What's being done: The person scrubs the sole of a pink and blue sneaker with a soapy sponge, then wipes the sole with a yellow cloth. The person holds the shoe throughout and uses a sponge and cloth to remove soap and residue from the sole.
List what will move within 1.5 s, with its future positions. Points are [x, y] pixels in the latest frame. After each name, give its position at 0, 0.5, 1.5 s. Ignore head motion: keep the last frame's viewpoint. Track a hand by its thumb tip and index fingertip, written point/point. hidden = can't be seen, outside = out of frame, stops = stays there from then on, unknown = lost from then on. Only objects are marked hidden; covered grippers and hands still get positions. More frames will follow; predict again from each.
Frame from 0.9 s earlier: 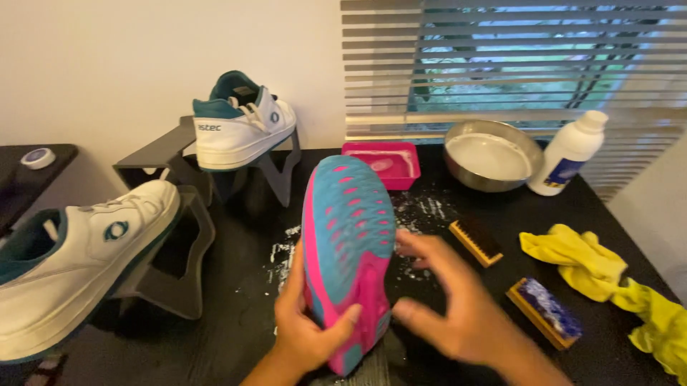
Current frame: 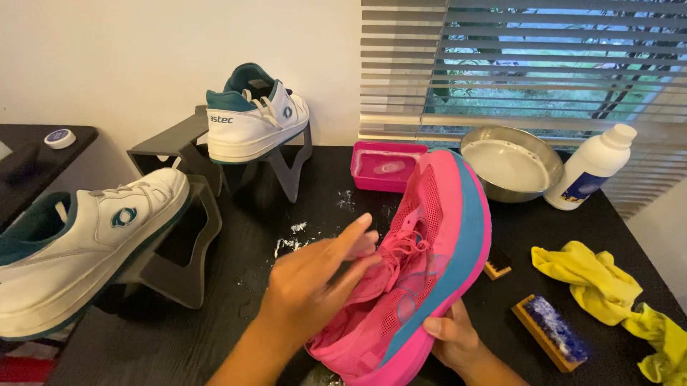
pink and blue sneaker: [416, 273] [421, 274] [449, 265]
left hand: [378, 261]/[366, 222] [377, 284]/[366, 220] [384, 304]/[399, 301]
right hand: [426, 325]/[407, 283] [420, 338]/[416, 282] [465, 305]/[436, 264]

